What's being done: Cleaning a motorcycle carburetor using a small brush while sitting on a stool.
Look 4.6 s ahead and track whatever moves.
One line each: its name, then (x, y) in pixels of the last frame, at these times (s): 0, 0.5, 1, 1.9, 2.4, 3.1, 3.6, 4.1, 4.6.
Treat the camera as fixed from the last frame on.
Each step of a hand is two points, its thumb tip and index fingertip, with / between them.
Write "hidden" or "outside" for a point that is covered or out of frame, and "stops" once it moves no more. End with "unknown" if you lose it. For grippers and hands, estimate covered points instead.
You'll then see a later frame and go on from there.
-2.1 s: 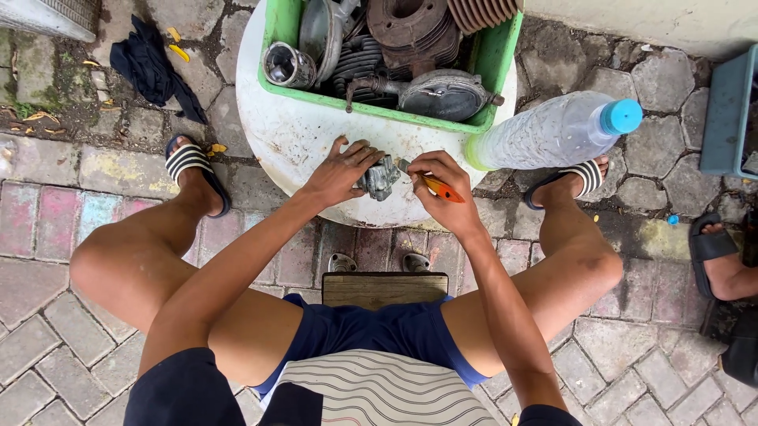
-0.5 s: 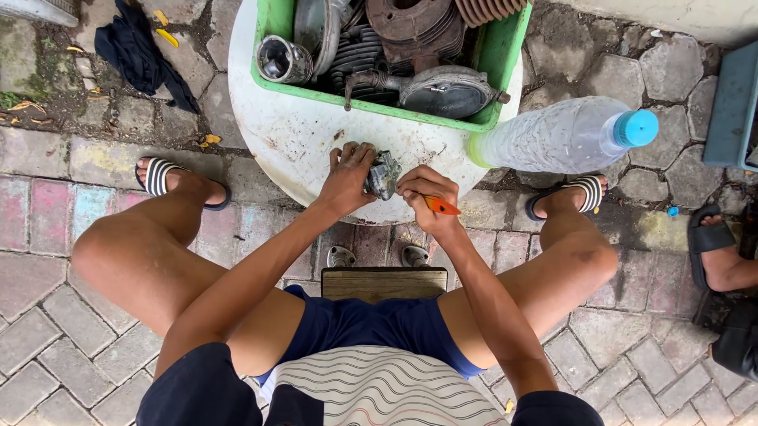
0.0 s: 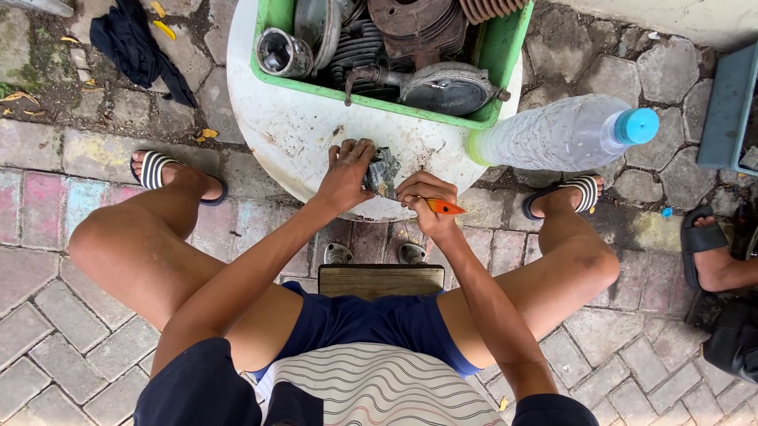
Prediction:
grey metal carburetor: (380, 173) (380, 173) (381, 173) (375, 189) stops
small orange-handled brush: (431, 205) (443, 179) (439, 176) (426, 172) (417, 186) (394, 187) (412, 179) (417, 175) (419, 176)
left hand: (370, 196)/(373, 154) (368, 199)/(374, 155) (368, 196)/(375, 155) (351, 186)/(376, 174) (357, 192)/(374, 186) (354, 188)/(368, 184) (353, 189)/(369, 184) (354, 186)/(366, 182) (353, 179)/(362, 176)
right hand: (405, 193)/(401, 204) (424, 168)/(413, 172) (423, 160)/(412, 163) (418, 157)/(406, 159) (402, 170)/(393, 170) (380, 175)/(375, 167) (390, 166)/(386, 162) (398, 159)/(394, 168) (397, 161)/(395, 174)

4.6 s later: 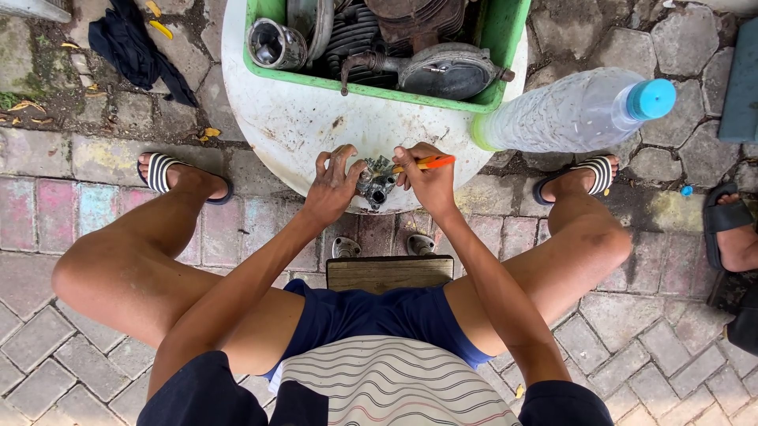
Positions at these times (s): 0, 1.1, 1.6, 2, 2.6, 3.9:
grey metal carburetor: (377, 183) (374, 184) (375, 183) (377, 188) (376, 182) (375, 158)
small orange-handled brush: (419, 164) (421, 159) (412, 163) (410, 170) (420, 197) (410, 191)
left hand: (354, 171)/(363, 167) (363, 202)/(360, 160) (365, 199)/(346, 146) (366, 209)/(378, 156) (362, 199)/(379, 158) (364, 177)/(371, 139)
right hand: (396, 150)/(395, 164) (399, 141)/(391, 157) (386, 150)/(384, 162) (389, 159)/(385, 159) (410, 194)/(404, 189) (397, 187)/(389, 179)

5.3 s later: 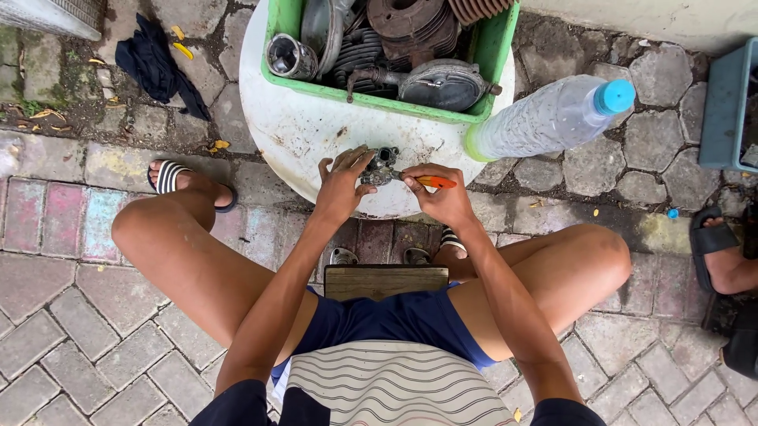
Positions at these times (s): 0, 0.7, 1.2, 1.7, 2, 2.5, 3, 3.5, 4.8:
grey metal carburetor: (379, 167) (378, 166) (379, 167) (380, 169) (380, 167) (376, 159) (378, 146) stops
small orange-handled brush: (424, 180) (426, 170) (423, 170) (432, 167) (429, 168) (425, 162) (423, 152) stops
left hand: (378, 186)/(373, 152) (374, 185)/(373, 166) (377, 190)/(372, 160) (388, 185)/(372, 149) (386, 186)/(375, 149) (382, 176)/(368, 140) (373, 148)/(361, 129) (375, 140)/(357, 123) (386, 166)/(368, 125)
right hand: (409, 176)/(404, 176) (417, 164)/(415, 164) (408, 166)/(406, 164) (413, 161)/(407, 166) (411, 161)/(406, 164) (405, 156)/(400, 159) (403, 144)/(397, 144) (403, 137)/(397, 138) (399, 142)/(400, 136)

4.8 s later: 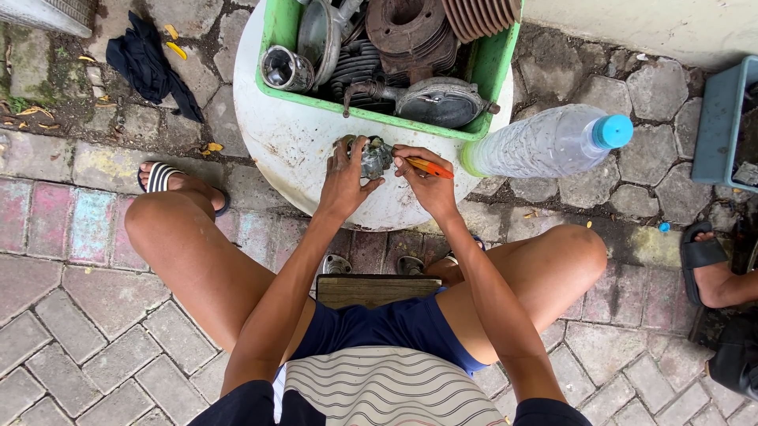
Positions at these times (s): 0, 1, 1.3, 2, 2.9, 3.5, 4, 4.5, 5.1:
right hand: (394, 158)/(395, 152) (416, 134)/(408, 150) (417, 135)/(408, 152) (414, 139)/(409, 155) (411, 141)/(401, 151) (407, 155)/(399, 171) (414, 157)/(404, 171) (417, 154)/(406, 165) (422, 150)/(411, 160)

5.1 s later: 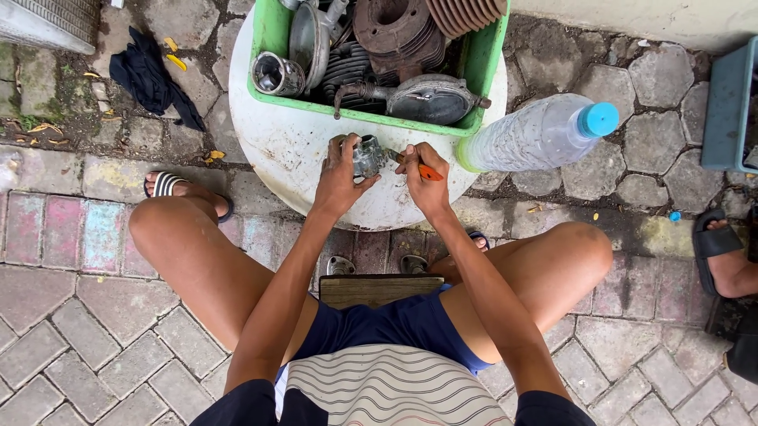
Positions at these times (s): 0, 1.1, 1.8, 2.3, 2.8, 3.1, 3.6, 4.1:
grey metal carburetor: (368, 156) (368, 157) (368, 150) (365, 144) (360, 144) stops
small orange-handled brush: (417, 167) (415, 169) (411, 190) (402, 186) (386, 188) (379, 186) (380, 194) (399, 186)
left hand: (377, 176)/(357, 139) (381, 180)/(356, 131) (373, 167)/(352, 122) (368, 162)/(344, 123) (353, 165)/(343, 124) (340, 162)/(330, 125) (332, 159)/(330, 131) (349, 155)/(335, 133)
right hand: (413, 147)/(403, 158) (403, 150)/(396, 167) (397, 168)/(387, 179) (390, 169)/(381, 178) (370, 172)/(364, 176) (363, 170)/(360, 180) (365, 184)/(369, 190) (382, 176)/(382, 174)

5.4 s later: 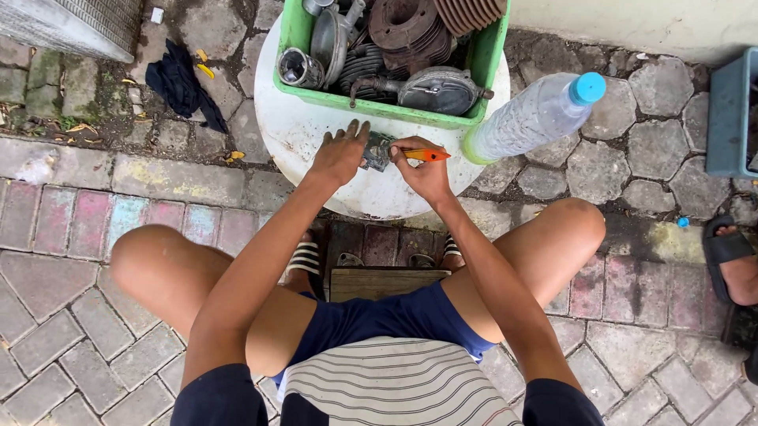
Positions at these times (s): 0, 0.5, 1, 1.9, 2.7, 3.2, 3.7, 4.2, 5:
grey metal carburetor: (377, 151) (377, 150) (371, 157) (370, 161) (370, 161) (369, 159) (369, 159) (370, 158) (366, 168)
small orange-handled brush: (417, 154) (401, 173) (410, 176) (402, 189) (403, 185) (390, 199) (412, 182) (418, 174) (426, 169)
left hand: (364, 160)/(367, 126) (366, 155)/(373, 131) (371, 175)/(359, 148) (365, 183)/(356, 153) (365, 182)/(356, 151) (366, 181)/(356, 151) (376, 180)/(356, 151) (378, 171)/(354, 147) (365, 191)/(363, 147)
right hand: (395, 147)/(391, 144) (385, 167)/(380, 161) (413, 162)/(395, 167) (391, 170)/(384, 164) (390, 169)/(383, 165) (378, 177)/(370, 172) (395, 165)/(389, 159) (398, 160)/(393, 156) (416, 151)/(400, 156)

